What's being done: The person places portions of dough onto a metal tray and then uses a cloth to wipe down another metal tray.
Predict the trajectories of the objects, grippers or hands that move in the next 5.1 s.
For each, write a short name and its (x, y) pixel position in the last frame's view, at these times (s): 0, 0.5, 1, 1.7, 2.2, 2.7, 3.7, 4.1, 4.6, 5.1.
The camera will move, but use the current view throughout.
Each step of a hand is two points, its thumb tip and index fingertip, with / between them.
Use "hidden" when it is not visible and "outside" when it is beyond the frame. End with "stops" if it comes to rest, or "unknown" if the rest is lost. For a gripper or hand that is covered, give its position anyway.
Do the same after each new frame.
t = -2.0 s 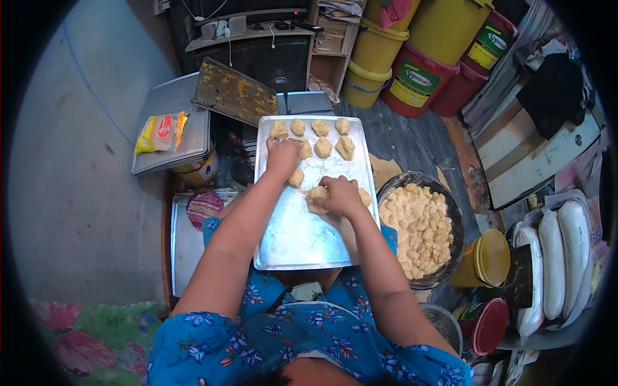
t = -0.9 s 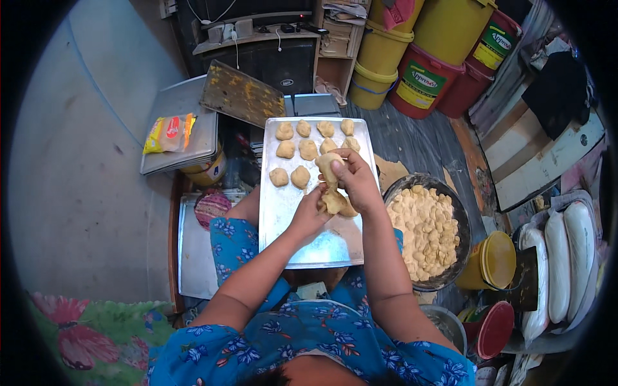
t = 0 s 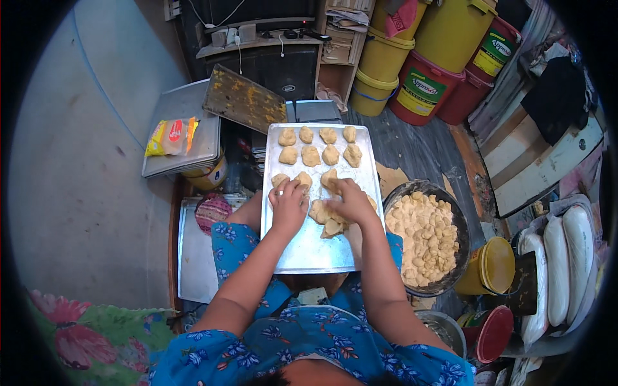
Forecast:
right hand: (326, 201)/(332, 178) (327, 215)/(333, 188) (336, 236)/(328, 212) (334, 232)/(331, 218) (331, 237)/(327, 219) (330, 231)/(329, 216) stops

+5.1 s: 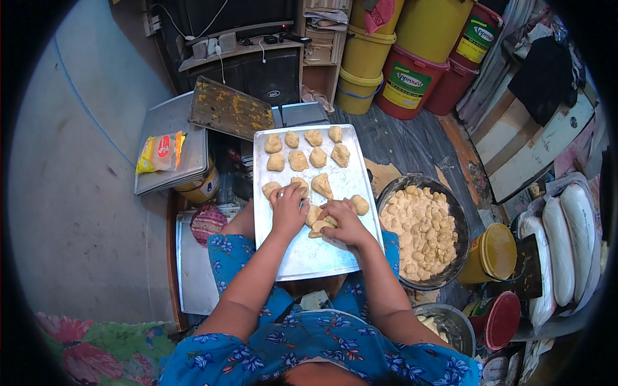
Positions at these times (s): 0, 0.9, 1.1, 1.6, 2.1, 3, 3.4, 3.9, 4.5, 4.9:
small oval dough piece: hidden hidden hidden hidden (323, 208) (278, 228) stops
folded dough piece: (321, 228) (327, 220) (327, 219) (332, 209) (332, 188) (341, 178) (323, 201) (299, 249) (296, 254) (308, 257)
left hand: (306, 199)/(304, 187) (307, 199)/(304, 188) (307, 199)/(304, 188) (307, 201)/(304, 188) (328, 217)/(323, 196) (286, 232)/(277, 215) (297, 223)/(293, 207) (290, 237)/(294, 224) (280, 245)/(287, 235) (310, 267)/(309, 247)
right hand: (324, 231)/(322, 216) (324, 223)/(326, 213) (323, 220)/(326, 212) (329, 214)/(330, 206) (336, 182)/(340, 180) (345, 181)/(345, 167) (323, 197)/(325, 183) (313, 269)/(310, 260) (301, 270)/(297, 251) (305, 259)/(309, 249)

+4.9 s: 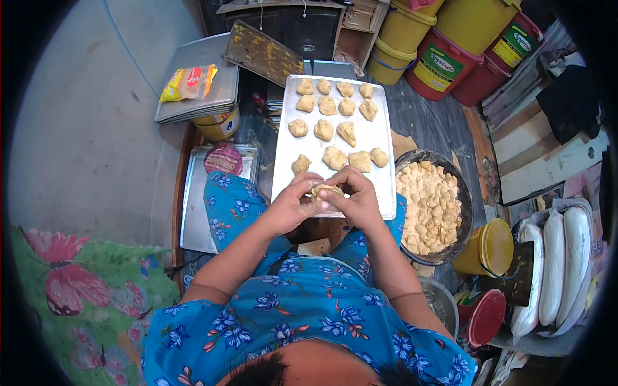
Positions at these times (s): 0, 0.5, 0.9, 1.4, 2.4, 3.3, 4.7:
folded dough piece: (325, 192) (326, 185) (314, 203) (320, 204) (332, 206) (315, 194) (365, 133)
left hand: (325, 202)/(327, 183) (316, 186)/(323, 175) (316, 178)/(315, 179) (295, 193)/(296, 186) (324, 215)/(325, 192) (311, 199)/(306, 193) (295, 167)/(295, 153)
right hand: (322, 193)/(327, 185) (320, 190)/(327, 177) (317, 200)/(319, 178) (309, 239)/(306, 225) (349, 199)/(327, 188) (325, 215)/(317, 197) (355, 170)/(361, 155)

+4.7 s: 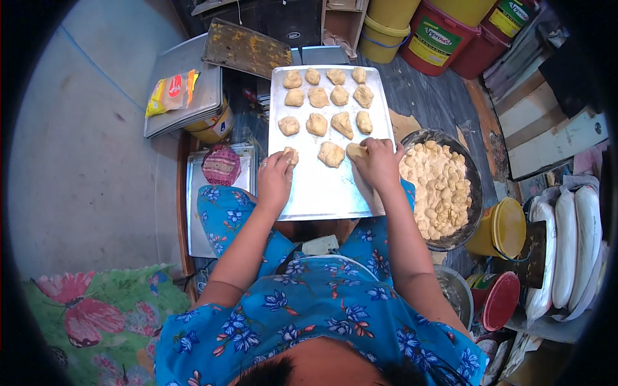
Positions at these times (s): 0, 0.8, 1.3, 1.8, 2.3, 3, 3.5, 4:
left hand: (293, 166)/(291, 151) (326, 164)/(328, 148) (346, 166)/(347, 152) (290, 174)/(292, 157) (316, 166)/(319, 149) (292, 133)/(295, 119) (413, 195)/(421, 178) (406, 204)/(413, 190)
right hand: (356, 162)/(361, 146) (349, 159)/(354, 148) (370, 154)/(374, 145) (351, 164)/(356, 148) (349, 131)/(349, 111) (360, 126)/(363, 114) (424, 170)/(438, 165) (395, 197)/(405, 195)

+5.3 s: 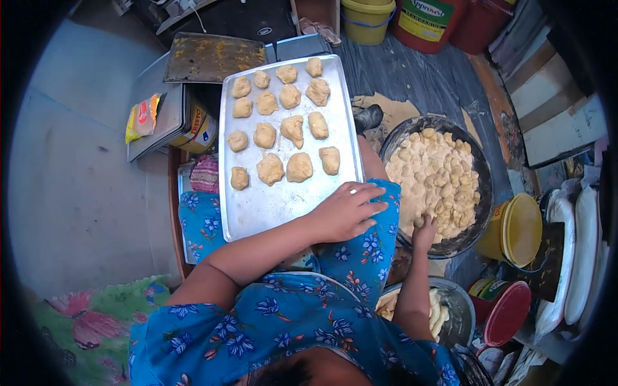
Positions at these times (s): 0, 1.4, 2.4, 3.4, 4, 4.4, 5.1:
pale dough lump: hidden (247, 194) (248, 209) hidden (252, 204) stops
flat oval dough piece: hidden (263, 213) (274, 208) (278, 203) stops
round dough piece: hidden (298, 199) (298, 199) (298, 199) (302, 202) (305, 198) (310, 192)
small dough ball: (419, 222) (321, 207) (330, 199) (332, 198) (341, 201) (341, 201) hidden
left hand: (372, 221)/(385, 204) (257, 194)/(253, 186) (260, 216)/(254, 197) (276, 216)/(268, 193) (264, 210)/(260, 189) (263, 210)/(260, 192) (252, 187)/(246, 174)
right hand: (414, 225)/(420, 215) (324, 207)/(322, 185) (331, 194)/(338, 184) (334, 197)/(339, 186) (302, 213)/(293, 191) (292, 214)/(283, 201) (302, 194)/(308, 167)

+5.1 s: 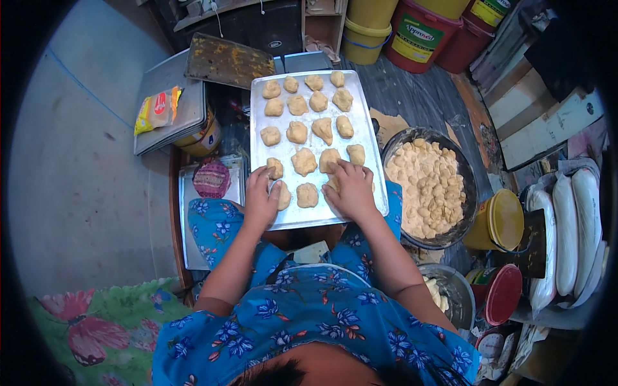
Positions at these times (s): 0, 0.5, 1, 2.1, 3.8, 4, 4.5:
right hand: (326, 186)/(332, 163) (324, 188)/(330, 166) (331, 191)/(340, 167) (346, 181)/(349, 167) unknown

